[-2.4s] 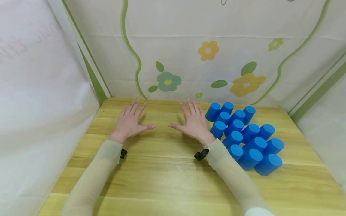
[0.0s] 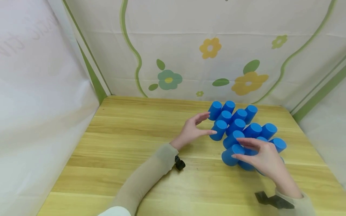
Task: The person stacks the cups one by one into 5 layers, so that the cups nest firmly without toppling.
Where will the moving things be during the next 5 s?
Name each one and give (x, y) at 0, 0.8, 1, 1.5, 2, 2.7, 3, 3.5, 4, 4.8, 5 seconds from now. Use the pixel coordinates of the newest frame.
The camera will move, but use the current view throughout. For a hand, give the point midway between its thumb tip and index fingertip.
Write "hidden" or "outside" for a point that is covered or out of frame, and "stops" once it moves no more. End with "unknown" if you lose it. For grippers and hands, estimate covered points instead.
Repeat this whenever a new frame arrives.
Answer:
blue plastic cup: (218, 130) (219, 129) (218, 129) (204, 125) (187, 119) (157, 114) (144, 113) (130, 113) (127, 113) stops
blue plastic cup: (232, 155) (232, 155) (232, 155) (231, 155) (231, 155) (231, 156) (231, 155) (231, 155) (229, 154) (201, 142) (196, 140)
left hand: (213, 122) (222, 126) (221, 126) (207, 122) (188, 115) (156, 111) (142, 110) (127, 110) (123, 110) stops
right hand: (236, 148) (234, 150) (234, 150) (234, 150) (234, 150) (234, 151) (234, 151) (234, 151) (232, 149) (205, 137) (199, 135)

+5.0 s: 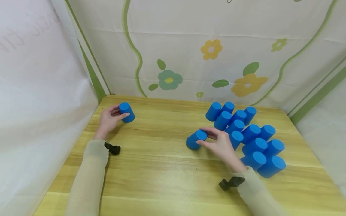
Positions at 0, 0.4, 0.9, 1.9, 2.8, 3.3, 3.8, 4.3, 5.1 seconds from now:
blue plastic cup: (196, 140) (185, 135) (171, 128) (146, 113) (140, 112) stops
left hand: (123, 109) (123, 109) (123, 109) (123, 109) (123, 109) (120, 105) (124, 101) (136, 106) (156, 117)
right hand: (199, 135) (187, 129) (172, 122) (144, 107) (139, 110) (145, 108) (157, 105) (172, 111) (201, 124)

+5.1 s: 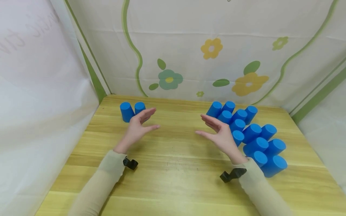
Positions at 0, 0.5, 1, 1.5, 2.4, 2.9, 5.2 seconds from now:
blue plastic cup: (237, 138) (237, 138) (237, 138) (237, 138) (237, 138) (235, 139) (205, 127)
left hand: (156, 117) (169, 121) (183, 123) (202, 129) (233, 135) (238, 139) (207, 124)
right hand: (201, 123) (233, 118) (272, 119) (290, 133) (281, 144) (282, 144) unknown

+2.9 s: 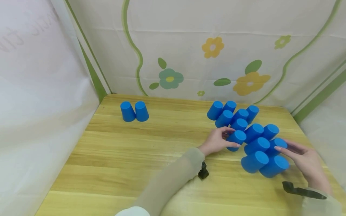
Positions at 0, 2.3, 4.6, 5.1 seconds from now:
blue plastic cup: (236, 140) (206, 128) (157, 99) (156, 104)
left hand: (239, 139) (207, 123) (155, 96) (154, 100)

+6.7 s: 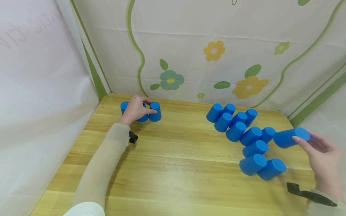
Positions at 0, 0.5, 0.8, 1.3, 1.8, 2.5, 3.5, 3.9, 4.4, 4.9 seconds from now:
blue plastic cup: (291, 138) (283, 125) (266, 118) (231, 118) (209, 124) (187, 129) (171, 117) (168, 114) stops
right hand: (305, 136) (298, 124) (278, 115) (239, 113) (214, 119) (191, 124) (172, 112) (167, 108) (167, 108) (172, 107)

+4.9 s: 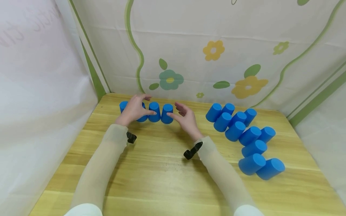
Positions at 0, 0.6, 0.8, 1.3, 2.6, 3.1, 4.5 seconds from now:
left hand: (153, 105) (160, 107) (163, 110) (173, 119) (227, 147) (246, 157) (258, 162)
right hand: (171, 107) (188, 115) (196, 119) (216, 125) (280, 144) (278, 154) (276, 161)

